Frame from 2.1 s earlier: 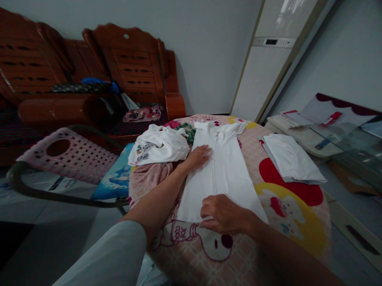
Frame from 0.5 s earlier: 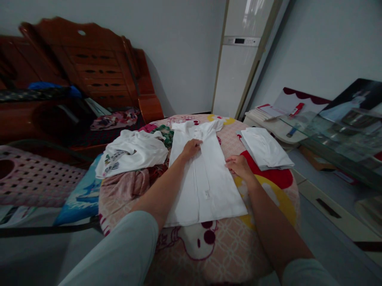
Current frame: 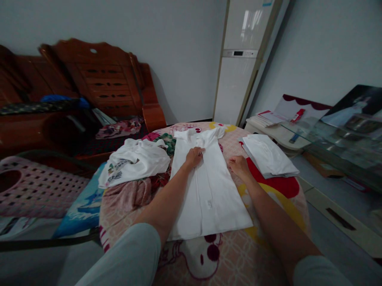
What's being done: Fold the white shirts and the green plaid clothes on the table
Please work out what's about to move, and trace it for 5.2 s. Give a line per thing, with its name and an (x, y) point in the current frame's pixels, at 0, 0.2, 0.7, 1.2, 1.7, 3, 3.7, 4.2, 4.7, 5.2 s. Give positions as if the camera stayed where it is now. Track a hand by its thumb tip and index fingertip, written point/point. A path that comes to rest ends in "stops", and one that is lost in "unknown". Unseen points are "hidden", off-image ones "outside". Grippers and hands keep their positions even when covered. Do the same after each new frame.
left hand: (200, 155)/(204, 150) (200, 154)/(205, 149) (195, 153)/(201, 146) (201, 153)/(203, 146) (203, 155)/(204, 148) (202, 174)/(200, 163) (202, 174)/(202, 163) (203, 174)/(202, 164) (185, 167)/(189, 162) (191, 169)/(196, 162)
right hand: (230, 162)/(226, 165) (226, 150)/(223, 154) (217, 142)/(217, 143) (219, 143)/(219, 143) (210, 180)/(212, 181) (227, 223)/(219, 220) (221, 226)/(216, 225) (198, 234)/(198, 232) (204, 230)/(198, 234) (198, 236)/(190, 231)

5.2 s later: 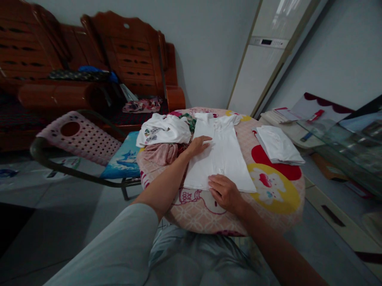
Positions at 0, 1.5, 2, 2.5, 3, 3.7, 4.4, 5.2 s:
left hand: (208, 144)/(212, 140) (201, 145)/(205, 141) (208, 151)/(211, 146) (208, 151)/(212, 146) (211, 155)/(214, 148) (220, 158)/(223, 151) (224, 163)/(226, 154) (223, 163)/(225, 154)
right hand: (211, 189)/(205, 186) (213, 172)/(210, 173) (212, 172)/(210, 173) (209, 171)/(204, 167) (208, 175)/(205, 176) (225, 165)/(221, 160) (231, 156)/(237, 152) (227, 153)/(230, 148)

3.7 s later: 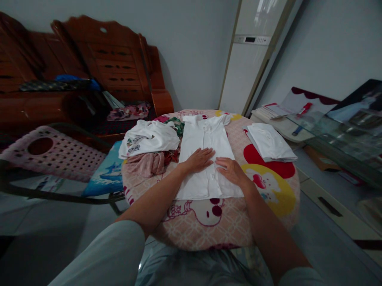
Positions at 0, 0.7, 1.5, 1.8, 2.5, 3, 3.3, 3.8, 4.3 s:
left hand: (212, 162)/(215, 154) (216, 167)/(218, 156) (215, 167)/(217, 157) (215, 167)/(217, 157) (215, 166)/(217, 156) (205, 155)/(206, 144) (199, 154)/(198, 145) (203, 158)/(203, 148) (203, 158)/(204, 149)
right hand: (217, 169)/(213, 164) (223, 159)/(230, 153) (219, 156)/(223, 150) (219, 148)/(221, 142) (221, 164)/(225, 154) (216, 166)/(217, 156) (216, 167)/(216, 158) (216, 170)/(215, 161) (216, 183)/(212, 171)

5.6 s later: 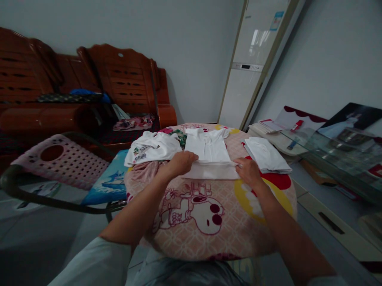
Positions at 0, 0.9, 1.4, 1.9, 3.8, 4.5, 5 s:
plain white short-sleeved shirt: (208, 154) (208, 149) (215, 166) (217, 179) (215, 187) stops
left hand: (189, 161)/(196, 161) (198, 163)/(204, 162) (212, 194)/(213, 194) (204, 140)/(206, 141) (195, 140)/(192, 142) (190, 141)/(192, 139) (191, 142)/(192, 139)
right hand: (237, 167)/(231, 163) (229, 166)/(225, 167) (242, 188)/(242, 193) (237, 140)/(236, 138) (237, 146)/(238, 145) (239, 150)/(234, 146) (241, 147)/(240, 143)

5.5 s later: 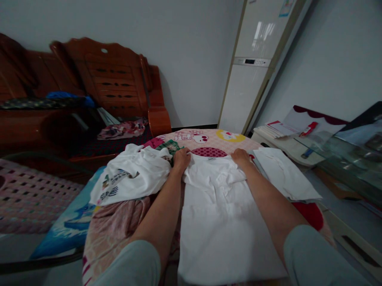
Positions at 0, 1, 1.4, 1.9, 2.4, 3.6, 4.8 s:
left hand: (188, 154)/(189, 152) (188, 155)/(188, 151) (185, 155)/(187, 151) (184, 154)/(189, 154) (187, 151)/(190, 150) (196, 153)/(196, 151) (192, 162)/(186, 165)
right hand: (232, 153)/(234, 154) (233, 151)/(232, 150) (229, 164)/(227, 160) (224, 171)/(222, 170) (230, 172)/(224, 171) (222, 168)/(219, 169) (213, 178)/(209, 173)

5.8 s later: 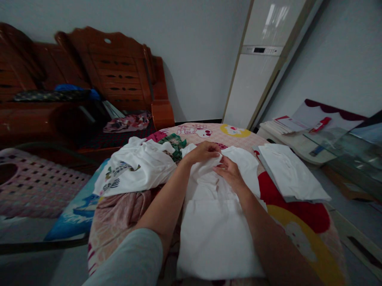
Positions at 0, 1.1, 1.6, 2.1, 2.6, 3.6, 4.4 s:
left hand: (221, 156)/(219, 157) (187, 149)/(188, 147) (191, 149)/(189, 144) (190, 147)/(192, 145) (189, 146)/(192, 141) (200, 158)/(200, 151) (201, 158)/(199, 149)
right hand: (213, 169)/(215, 157) (230, 165)/(229, 166) (225, 165)/(227, 169) (224, 166)/(226, 168) (226, 166)/(227, 167) (229, 159)/(226, 164) (231, 164)/(226, 166)

